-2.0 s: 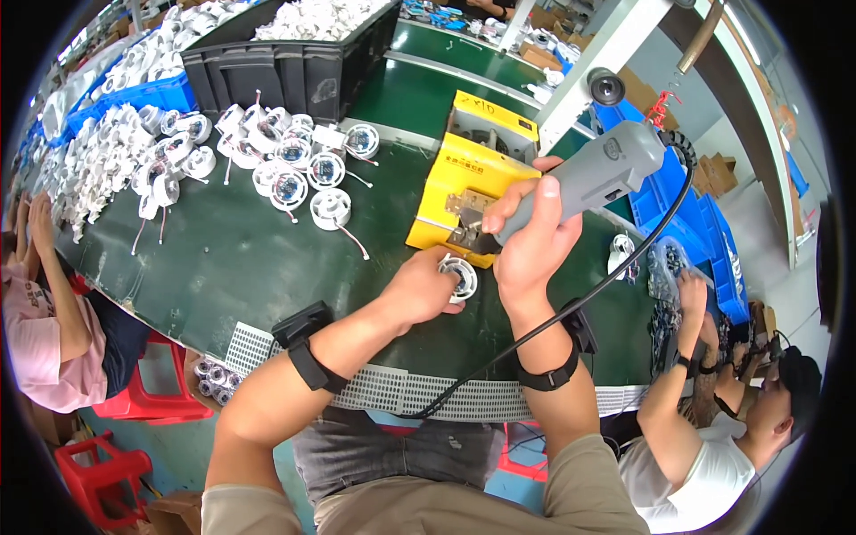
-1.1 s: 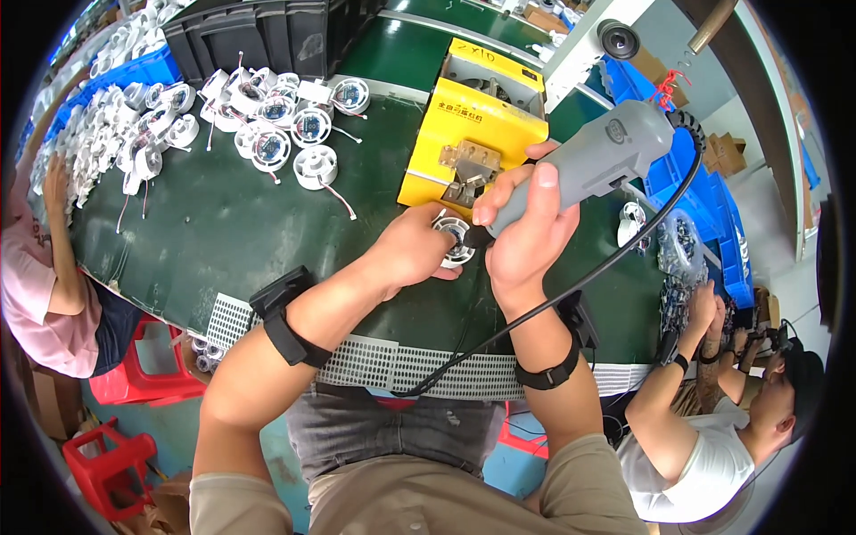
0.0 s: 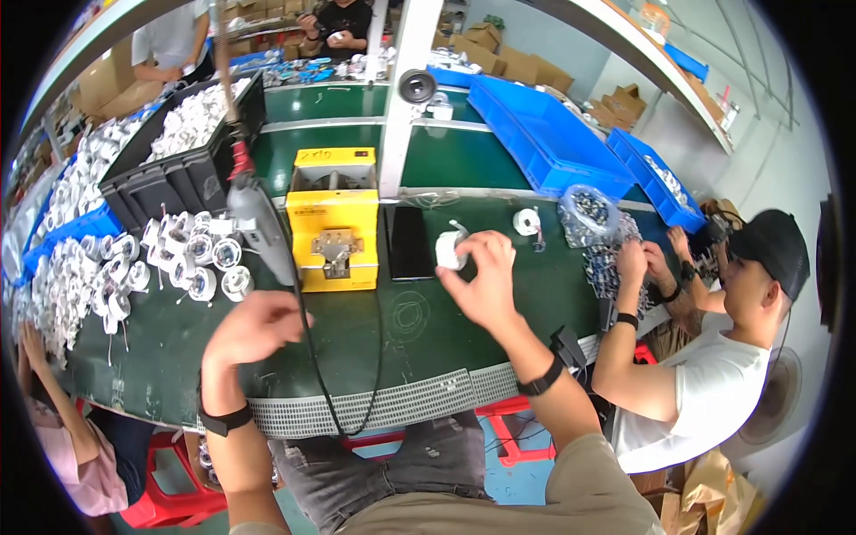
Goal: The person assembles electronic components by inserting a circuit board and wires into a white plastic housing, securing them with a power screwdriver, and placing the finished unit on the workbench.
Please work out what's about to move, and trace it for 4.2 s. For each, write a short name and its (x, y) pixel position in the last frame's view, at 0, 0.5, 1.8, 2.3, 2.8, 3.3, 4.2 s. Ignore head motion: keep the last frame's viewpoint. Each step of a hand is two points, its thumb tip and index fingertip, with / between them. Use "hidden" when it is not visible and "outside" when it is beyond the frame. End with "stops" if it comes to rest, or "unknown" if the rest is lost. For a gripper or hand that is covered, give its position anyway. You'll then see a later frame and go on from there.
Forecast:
gray power screwdriver: (261, 225) (261, 225) (261, 225) (261, 225) (261, 225) (376, 184) (374, 179)
white round housing with wires: (451, 249) (364, 310) (349, 295) (366, 311) (367, 312) (354, 315) (347, 308)
left hand: (305, 318)/(299, 324) (366, 315)/(374, 292) (332, 285)/(350, 266) (362, 314)/(376, 278) (374, 310)/(373, 281) (362, 307)/(366, 299) (351, 301)/(356, 294)
right hand: (449, 271)/(464, 257) (379, 337)/(383, 282) (397, 303)/(397, 285) (384, 316)/(382, 301) (381, 306)/(376, 287) (334, 233)/(359, 180) (358, 197)/(360, 176)

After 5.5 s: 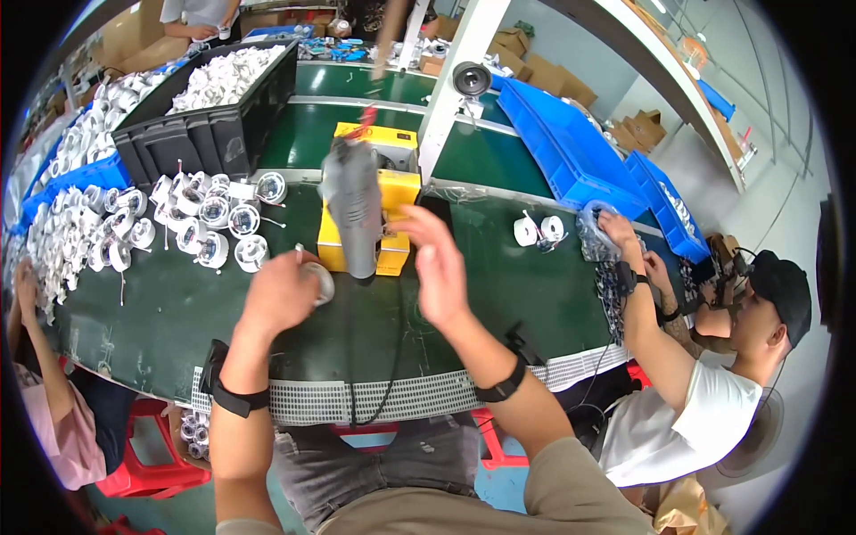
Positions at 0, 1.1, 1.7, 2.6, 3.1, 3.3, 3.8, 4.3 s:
white round housing with wires: (316, 282) (264, 252) stops
white round housing with wires: (526, 231) (499, 260) (395, 306) (374, 301) (378, 293) (376, 289) (390, 294) (395, 301)
left hand: (312, 278)/(307, 260) (220, 218)/(208, 210) (396, 317)/(403, 308) (363, 256)/(398, 290) (364, 258)/(396, 271) (365, 260)/(389, 259) (381, 283)/(407, 259) (376, 278)/(402, 248)
right hand: (410, 245)/(414, 205) (481, 268)/(507, 246) (378, 338)/(381, 276) (412, 302)/(415, 303) (395, 307)/(403, 306) (404, 299)/(413, 290) (404, 311)/(402, 292) (401, 310)/(414, 264)

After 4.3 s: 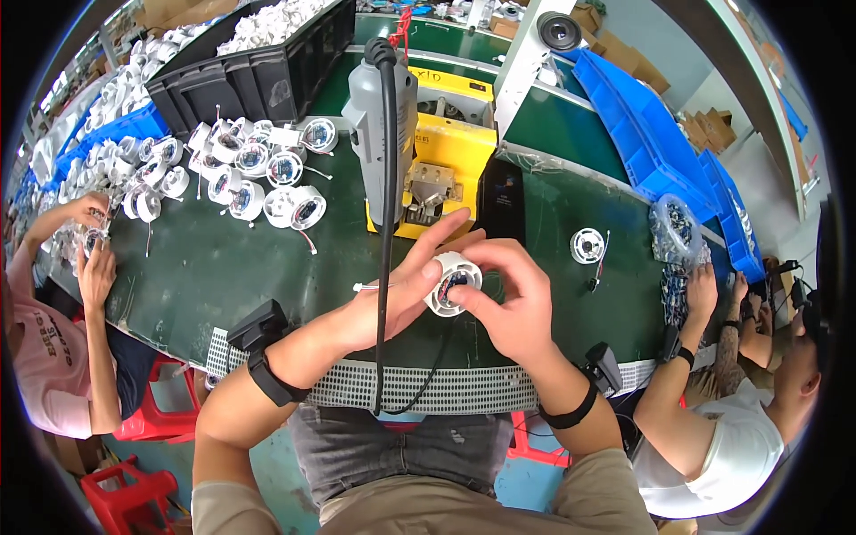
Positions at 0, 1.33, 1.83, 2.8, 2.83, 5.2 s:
gray power screwdriver: (383, 138) (522, 111) (526, 159) (524, 170) (528, 168) (515, 98)
white round housing with wires: (452, 284) (425, 265) stops
left hand: (432, 252)/(466, 218) (427, 255)/(442, 247) (425, 251)/(438, 246) (425, 249)/(438, 242) (425, 250)/(438, 242) (426, 253)/(443, 247)
right hand: (456, 291)/(479, 240) (482, 117)/(500, 94) (483, 170)/(500, 135) (490, 184)/(498, 147) (497, 182)/(506, 141) (492, 115)/(481, 88)

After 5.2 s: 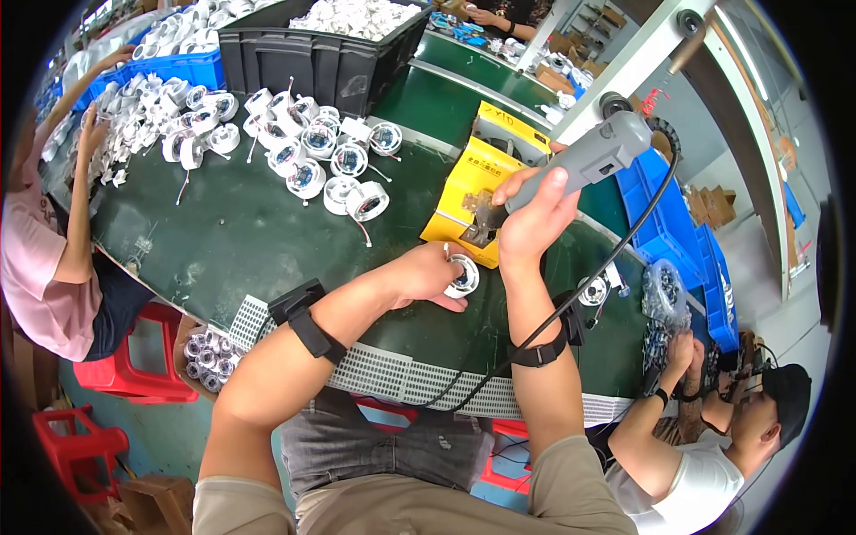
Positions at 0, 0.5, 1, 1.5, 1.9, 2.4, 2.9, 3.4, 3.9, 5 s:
gray power screwdriver: (582, 160) (585, 163) (580, 210) (567, 205) (561, 211) (505, 180) stops
white round housing with wires: (460, 276) (458, 273) (456, 271) (456, 272) (454, 271) (347, 152) (345, 155) stops
white round housing with wires: (593, 290) (593, 290) (593, 290) (593, 290) (593, 290) (593, 290) (593, 290) (562, 281) (484, 295) (472, 294)
left hand: (462, 267)/(474, 266) (462, 266)/(469, 262) (461, 267)/(469, 261) (463, 266)/(469, 259) (461, 266)/(468, 259) (354, 189)/(354, 144) (384, 173)/(391, 153) (470, 282)/(479, 276) (503, 309)/(505, 285) (486, 267)/(499, 264)
right hand: (565, 171)/(554, 144) (567, 171)/(555, 145) (572, 221)/(548, 186) (549, 222)/(531, 191) (547, 232)/(521, 193) unknown

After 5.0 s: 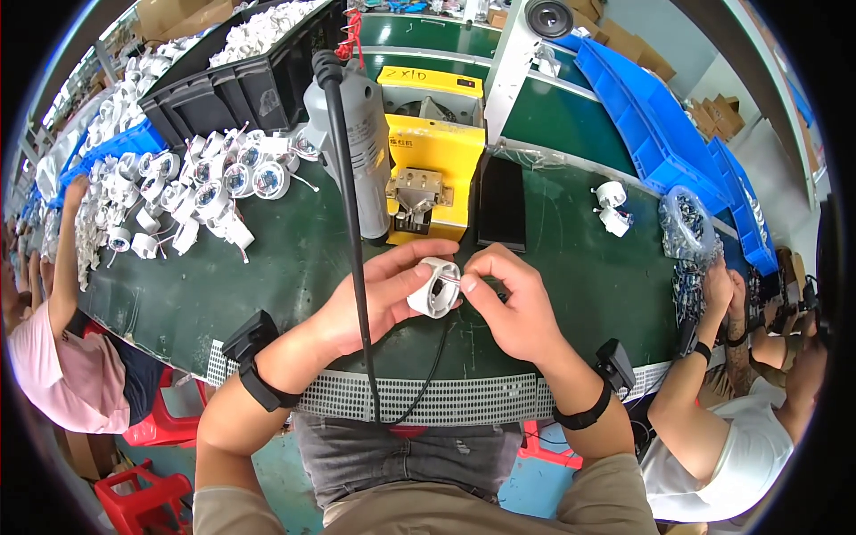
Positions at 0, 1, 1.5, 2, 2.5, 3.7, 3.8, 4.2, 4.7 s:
gray power screwdriver: (352, 150) (352, 150) (352, 150) (516, 99) (510, 101) (521, 113) (522, 112) (531, 118) (531, 175)
white round housing with wires: (435, 288) (437, 284) (445, 283) (427, 268) (428, 266) (433, 264) (433, 263) (424, 263) (425, 260)
left hand: (425, 260)/(452, 248) (428, 284)/(457, 242) (445, 282)/(454, 254) (422, 260)/(435, 252) (421, 259)/(431, 249) (421, 258)/(428, 249) (421, 257)/(428, 248) stops
right hand: (465, 285)/(470, 283) (454, 298)/(458, 272) (457, 262)/(461, 236) (440, 129)/(474, 79) (461, 104)/(474, 76) (472, 106)/(482, 81) (471, 106)/(480, 82) (471, 123)/(479, 100) (475, 179)/(480, 144)

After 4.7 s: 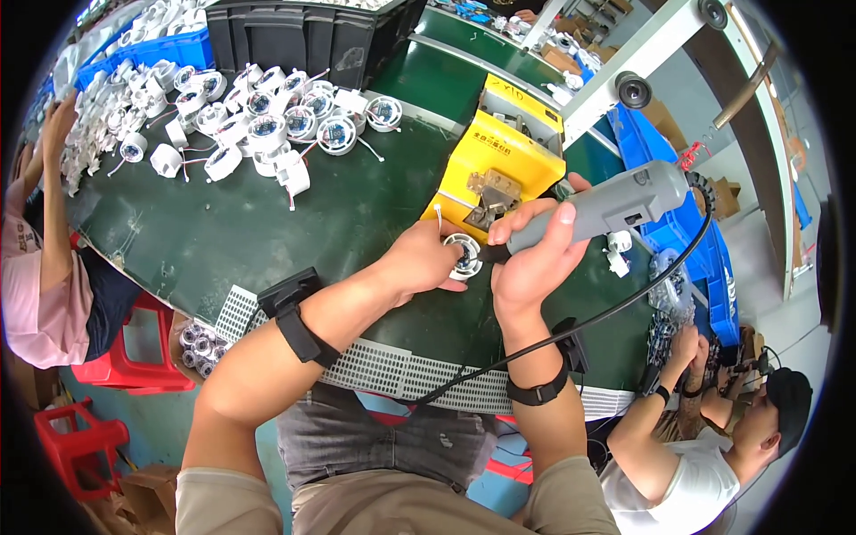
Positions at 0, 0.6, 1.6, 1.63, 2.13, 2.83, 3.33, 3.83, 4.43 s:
gray power screwdriver: (599, 211) (666, 141) (605, 147) (605, 144) (602, 137) (591, 188) (583, 199) (408, 126) (408, 126)
white round housing with wires: (461, 255) (460, 259) (462, 257) (462, 257) (462, 257) (461, 258) (461, 260) (333, 156) (313, 167)
white round housing with wires: (619, 241) (619, 241) (619, 241) (619, 241) (619, 241) (619, 241) (619, 241) (588, 240) (533, 240)
left hand: (463, 247)/(466, 246) (462, 250)/(466, 246) (464, 249)/(467, 247) (464, 249)/(467, 247) (464, 249)/(467, 247) (465, 249)/(467, 245) (466, 251)/(468, 247) (346, 169)/(341, 130) (484, 266)/(481, 255)
right hand: (571, 202)/(568, 174) (663, 123)/(673, 114) (583, 143)/(569, 121) (582, 143)/(566, 122) (573, 134)/(558, 118) (565, 191)/(543, 164) (557, 208)/(533, 180) (553, 220)/(569, 203) (539, 260)/(548, 254)

